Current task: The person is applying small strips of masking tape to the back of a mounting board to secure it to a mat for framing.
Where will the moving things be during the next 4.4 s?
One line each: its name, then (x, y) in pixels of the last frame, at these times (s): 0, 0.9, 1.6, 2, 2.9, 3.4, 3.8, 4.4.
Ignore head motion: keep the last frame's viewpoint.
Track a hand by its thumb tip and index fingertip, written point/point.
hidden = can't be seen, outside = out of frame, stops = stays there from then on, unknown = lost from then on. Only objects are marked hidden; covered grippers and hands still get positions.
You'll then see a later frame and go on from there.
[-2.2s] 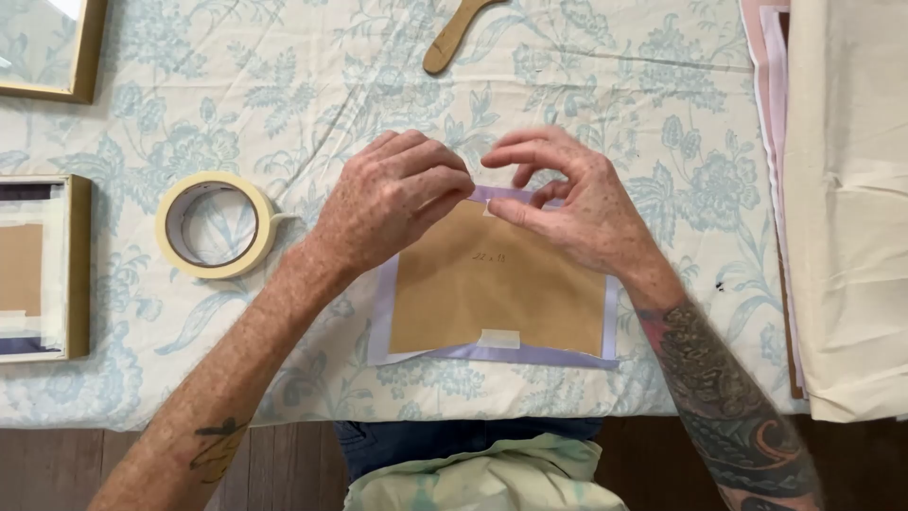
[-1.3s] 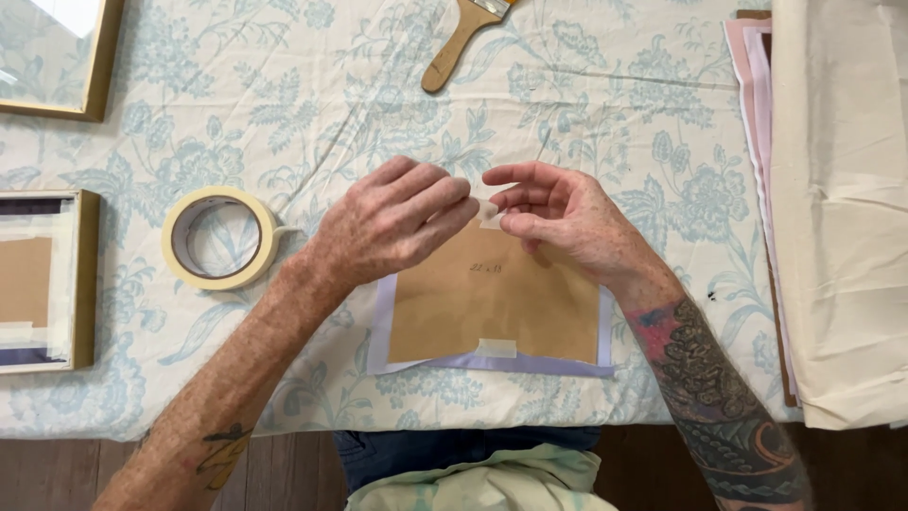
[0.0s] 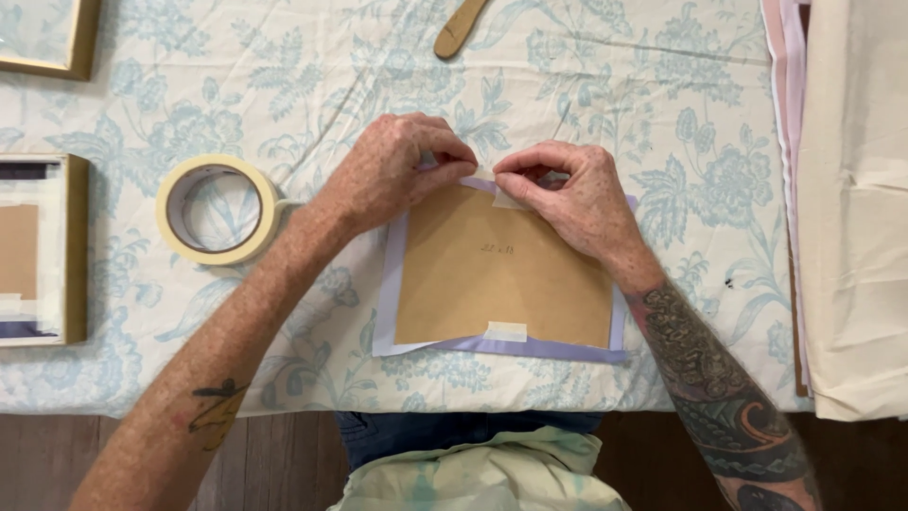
left hand: (471, 168)/(473, 163) (468, 172)/(470, 171) (455, 186)/(464, 164) (452, 175)/(448, 179) (453, 180)/(444, 187) stops

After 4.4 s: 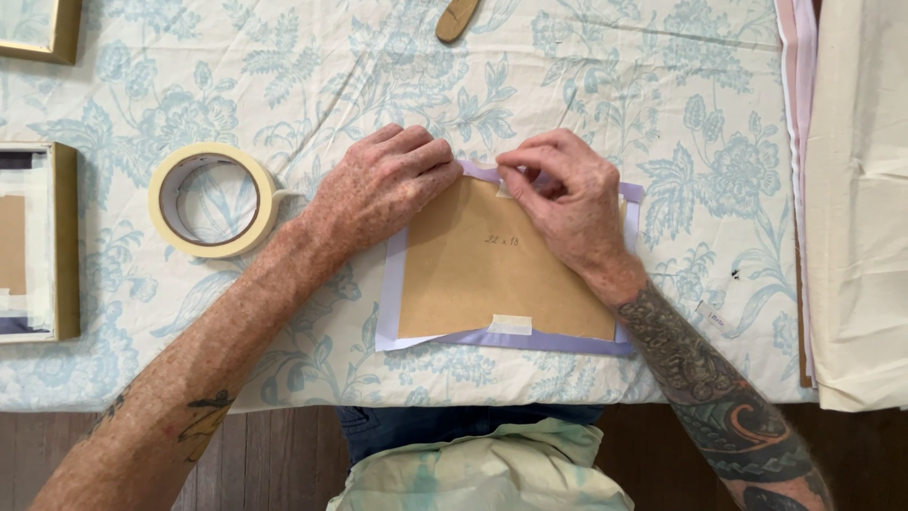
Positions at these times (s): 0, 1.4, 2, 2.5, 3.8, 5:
right hand: (503, 167)/(501, 160) (502, 168)/(493, 160) (497, 175)/(489, 171) (498, 185)/(493, 155) (497, 196)/(492, 185) (487, 180)/(490, 179)

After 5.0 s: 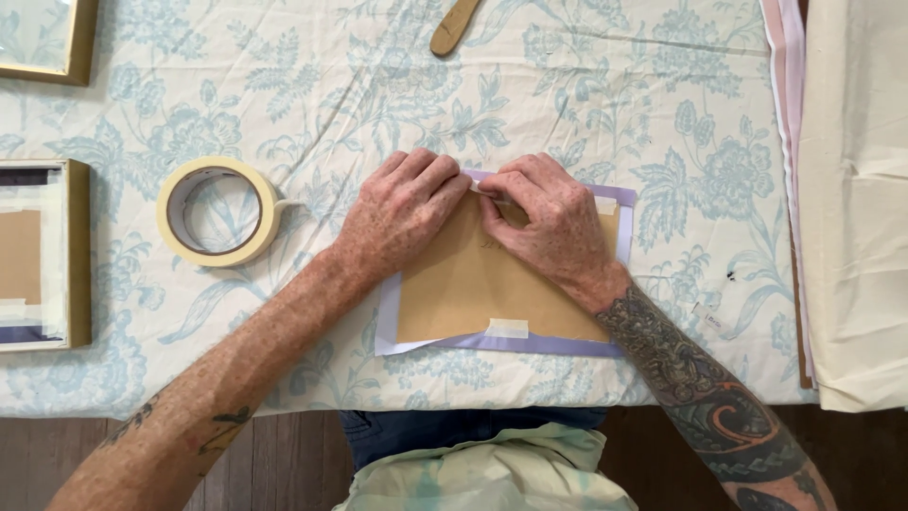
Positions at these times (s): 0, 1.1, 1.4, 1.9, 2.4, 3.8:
roll of masking tape: (218, 212) (218, 212) (218, 212) (218, 212) (218, 212) (203, 222)
left hand: (454, 179)/(453, 190) (459, 191)/(450, 197) (458, 192)/(451, 198) (454, 220)/(440, 211) (467, 232)/(464, 198) (273, 227)/(280, 212)
right hand: (480, 188)/(483, 186) (483, 192)/(488, 198) (482, 196)/(486, 200) (493, 203)/(493, 207) (498, 222)/(498, 195) (286, 212)/(261, 194)

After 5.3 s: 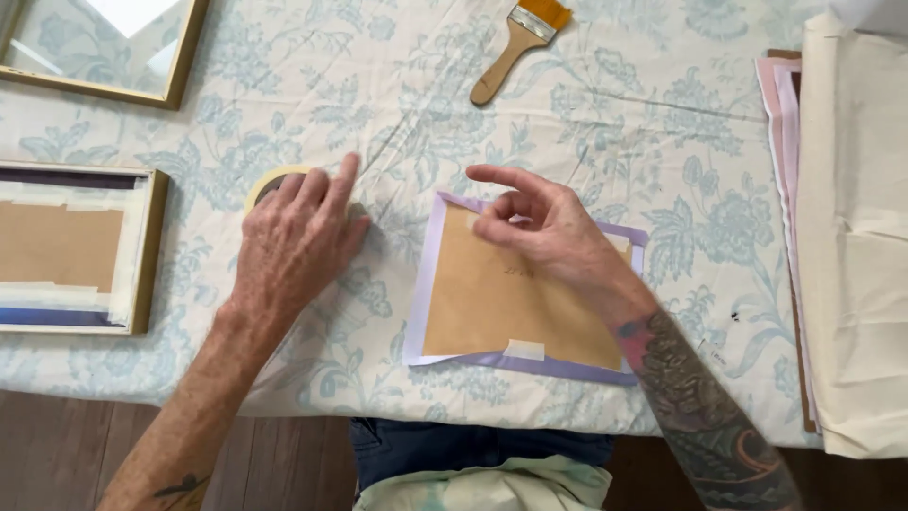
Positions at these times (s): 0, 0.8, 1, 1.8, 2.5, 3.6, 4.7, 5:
small masking tape strip: hidden (473, 192) (472, 195) (468, 186) (460, 195) (455, 201) stops
left hand: (358, 214)/(353, 160) (458, 184)/(461, 187) (462, 194)/(462, 182) (443, 196)/(438, 201) (442, 198)/(434, 202) (439, 199)/(437, 199) (442, 199)/(440, 208) (444, 197)/(440, 207)
right hand: (478, 226)/(473, 166) (484, 205)/(479, 179) (489, 196)/(484, 187) (485, 196)/(481, 182) (474, 200)/(478, 184) (476, 206)/(462, 191) (476, 207)/(459, 192) (488, 207)/(469, 203)

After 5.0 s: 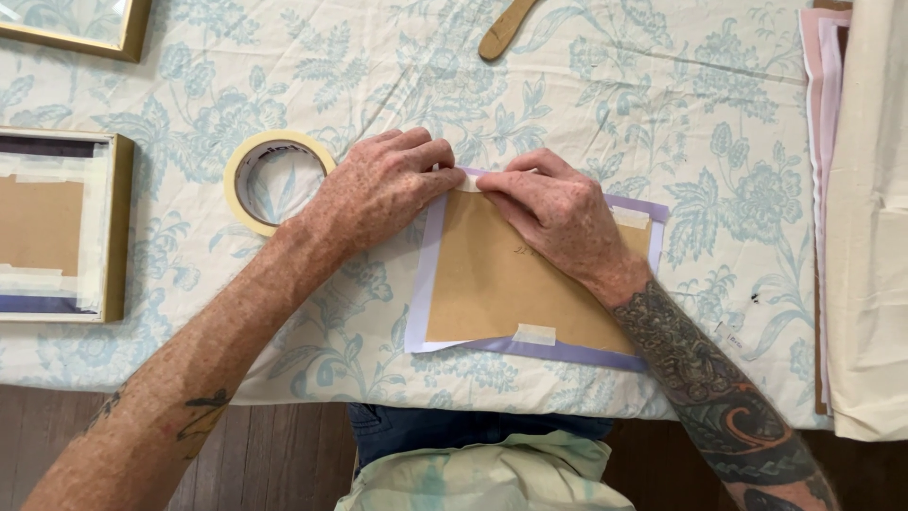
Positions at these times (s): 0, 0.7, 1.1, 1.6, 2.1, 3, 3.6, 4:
left hand: (451, 173)/(447, 184) (453, 174)/(443, 185) (464, 196)/(453, 182) (467, 179)/(453, 175) (478, 243)/(476, 216) (449, 180)/(453, 185) (449, 191)/(454, 194) (453, 192)/(454, 192)
right hand: (501, 185)/(481, 180) (506, 206)/(490, 183) (490, 192)/(485, 180) (474, 186)/(474, 169) (472, 184)/(471, 178) (481, 188)/(487, 179) (489, 194)/(488, 191) (488, 191)/(490, 192)

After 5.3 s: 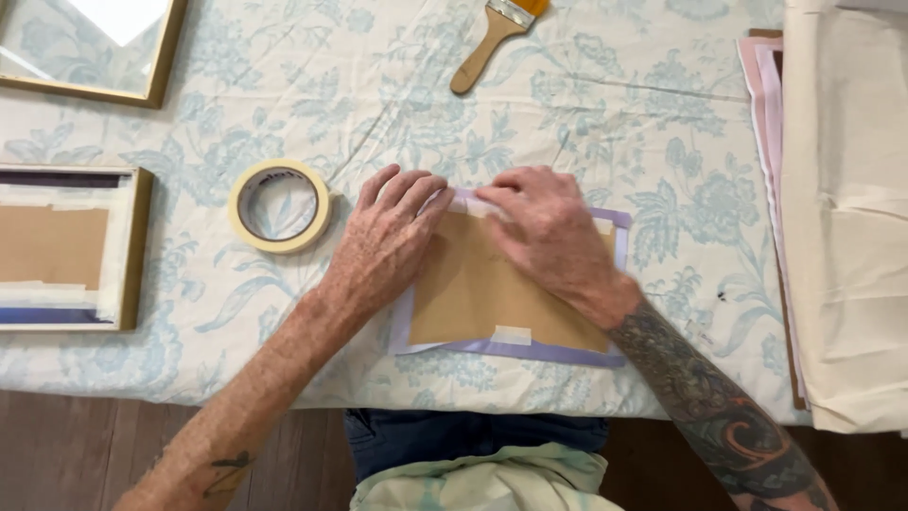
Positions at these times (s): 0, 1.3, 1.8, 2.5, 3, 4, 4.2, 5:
roll of masking tape: (279, 204) (284, 252) (281, 279) (285, 257) stops
small masking tape strip: hidden (346, 238) (345, 245) (576, 395) (569, 360) (552, 346) stops
left hand: (427, 221)/(448, 197) (331, 242)/(340, 228) (338, 247)/(349, 244) (348, 258)/(322, 206) (563, 368)/(572, 357) (539, 333)/(554, 320) (536, 330)/(553, 321) (532, 330)/(550, 310)
right hand: (490, 220)/(481, 200) (352, 257)/(337, 215) (343, 253)/(343, 240) (569, 416)/(573, 370) (574, 372)/(576, 354) (565, 350)/(566, 342) (565, 350)/(567, 340) (562, 352)/(577, 336)

